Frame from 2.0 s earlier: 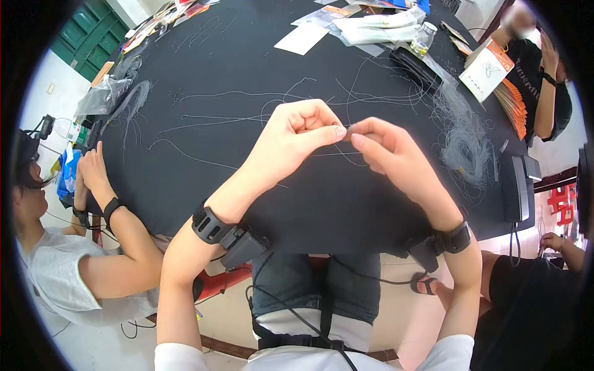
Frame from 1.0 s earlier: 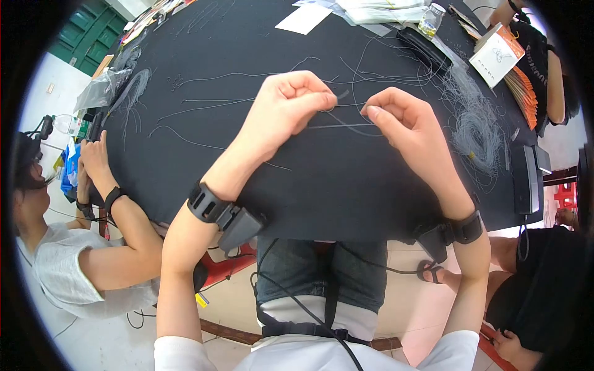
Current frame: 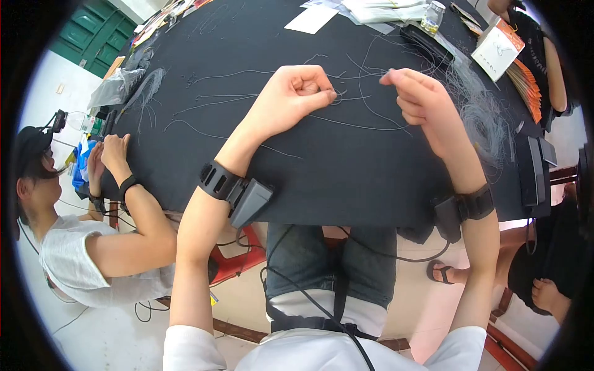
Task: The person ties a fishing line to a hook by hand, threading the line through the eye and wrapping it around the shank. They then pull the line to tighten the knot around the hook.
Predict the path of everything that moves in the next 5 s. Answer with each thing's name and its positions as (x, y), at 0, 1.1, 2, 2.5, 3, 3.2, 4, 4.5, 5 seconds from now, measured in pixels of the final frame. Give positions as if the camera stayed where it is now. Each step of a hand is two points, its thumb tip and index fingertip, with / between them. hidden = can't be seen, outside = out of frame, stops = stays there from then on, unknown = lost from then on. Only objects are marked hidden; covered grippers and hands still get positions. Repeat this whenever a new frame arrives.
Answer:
thin gray fishing line: (357, 96) (359, 118) (354, 77) (360, 78) (367, 100) (370, 103) (378, 115) (376, 113) (376, 109)
small metal fishing hook: (336, 94) (358, 115) (323, 67) (336, 81) (327, 101) (337, 84) (372, 112) stops
left hand: (334, 96)/(330, 98) (350, 117)/(347, 118) (317, 66)/(322, 70) (333, 82)/(333, 84) (324, 99)/(321, 103) (332, 88)/(331, 87) (356, 115)/(362, 106) stops
right hand: (398, 74)/(387, 86) (369, 118)/(368, 122) (402, 77)/(401, 65) (396, 81)/(393, 85) (432, 55)/(427, 77) (423, 58)/(417, 72) (395, 92)/(386, 90) (391, 103)/(384, 100) (391, 102)/(385, 102)

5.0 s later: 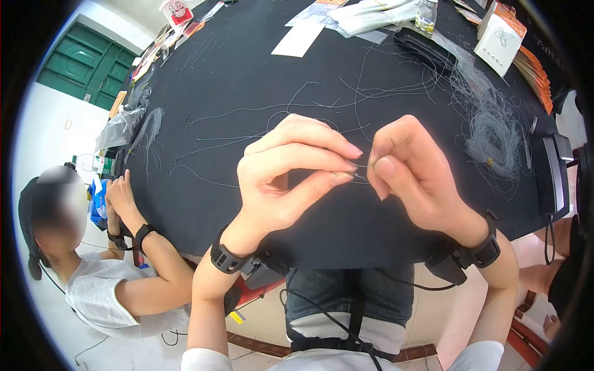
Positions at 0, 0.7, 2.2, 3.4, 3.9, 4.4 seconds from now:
thin gray fishing line: (363, 169) (361, 166) (358, 161) (353, 170) (361, 165) (349, 157)
small metal fishing hook: (355, 174) (354, 171) (355, 162) (352, 168) (362, 170) (347, 146)
left hand: (343, 178)/(347, 167) (340, 174)/(342, 168) (343, 170)/(343, 168) (345, 170)/(346, 166) (350, 178)/(356, 173) (338, 150)/(341, 150)
right hand: (379, 159)/(374, 158) (372, 163)/(372, 156) (374, 164)/(378, 164) (363, 169)/(366, 171) (366, 153)/(368, 155) (358, 177)/(366, 176)

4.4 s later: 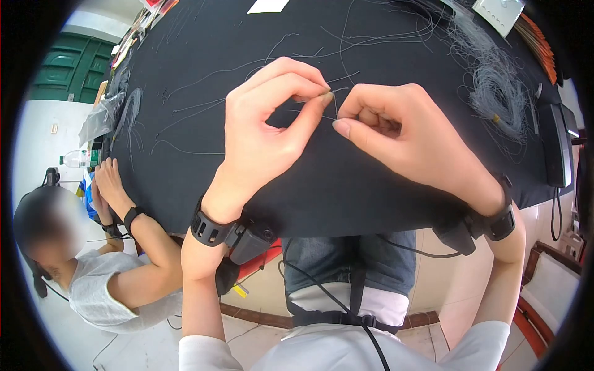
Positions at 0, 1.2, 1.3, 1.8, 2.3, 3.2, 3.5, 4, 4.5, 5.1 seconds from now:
thin gray fishing line: (335, 105) (367, 132) (366, 129) (353, 70) (372, 29) (430, 79) (424, 95) (498, 131) hidden hidden
small metal fishing hook: (332, 92) (352, 118) (351, 115) (329, 81) (306, 65) (329, 89) (330, 92) hidden hidden hidden
left hand: (322, 97)/(324, 96) (336, 122)/(338, 115) (336, 120)/(341, 113) (326, 88)/(326, 85) (299, 66)/(305, 69) (328, 94)/(326, 96) (326, 95)/(325, 97) (440, 175)/(437, 168) (487, 162)/(485, 154) (482, 158)/(479, 150)
right hand: (348, 127)/(358, 126) (346, 100)/(347, 112) (350, 87)/(347, 99) (382, 55)/(378, 63) outside (519, 88)/(519, 84) (499, 106)/(504, 104) (542, 90)/(530, 87) unknown

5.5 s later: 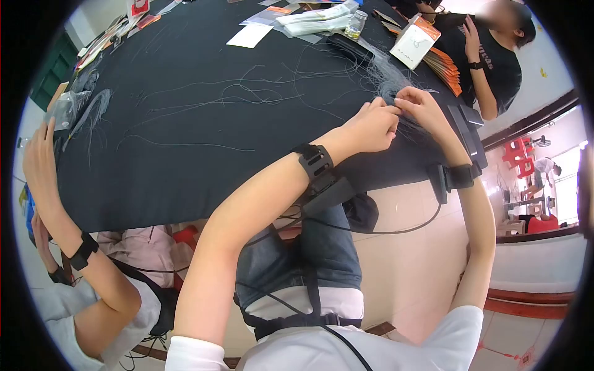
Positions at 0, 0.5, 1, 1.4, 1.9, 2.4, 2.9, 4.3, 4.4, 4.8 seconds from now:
thin gray fishing line: (395, 104) (396, 99) (404, 89) (415, 60) (433, 58) (389, 113) (309, 43) (237, 77) (252, 77) (264, 81)
left hand: (390, 138)/(387, 136) (394, 129)/(396, 125) (397, 133)/(395, 131) (399, 135)/(397, 133) (399, 141)/(395, 138) (395, 167)/(394, 167) (259, 46)/(270, 51) (196, 28)/(196, 26) (240, 39)/(240, 36) (255, 78)/(261, 79)
right hand: (397, 103)/(396, 104) (397, 100)/(398, 99) (403, 74)/(400, 73) outside unknown

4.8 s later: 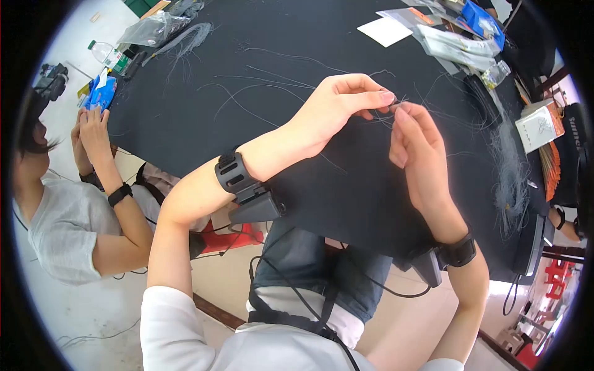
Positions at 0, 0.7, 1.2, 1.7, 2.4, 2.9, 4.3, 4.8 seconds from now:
thin gray fishing line: (395, 105) (401, 105) (400, 111) (403, 112) (399, 121) (398, 119) (354, 178) (391, 161)
left hand: (387, 97)/(393, 100) (392, 105)/(396, 109) (395, 111)/(398, 119) (393, 114)/(398, 121) (391, 112)/(401, 119) (389, 106)/(398, 117) (395, 128)/(399, 137) (380, 95)/(380, 103)
right hand: (401, 113)/(392, 110) (414, 110)/(402, 102) (409, 113)/(399, 106) (415, 112)/(403, 106) (411, 115)/(401, 107) (412, 116)/(399, 107) (354, 172)/(350, 173) (422, 112)/(398, 119)

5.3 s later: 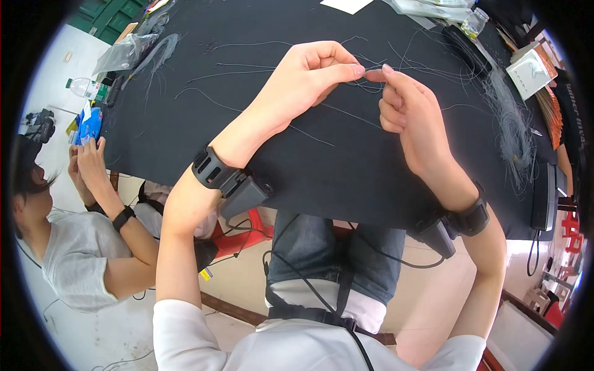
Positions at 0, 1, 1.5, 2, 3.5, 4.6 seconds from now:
left hand: (360, 67)/(361, 74) (362, 79)/(360, 78) (364, 85)/(365, 74) (364, 83)/(357, 82) (366, 74)/(369, 75) (369, 80)/(370, 82)
right hand: (388, 69)/(367, 78) (380, 76)/(368, 77) (381, 77)/(369, 79) (386, 73)/(376, 79) (385, 68)/(369, 78) (379, 77)/(375, 90)

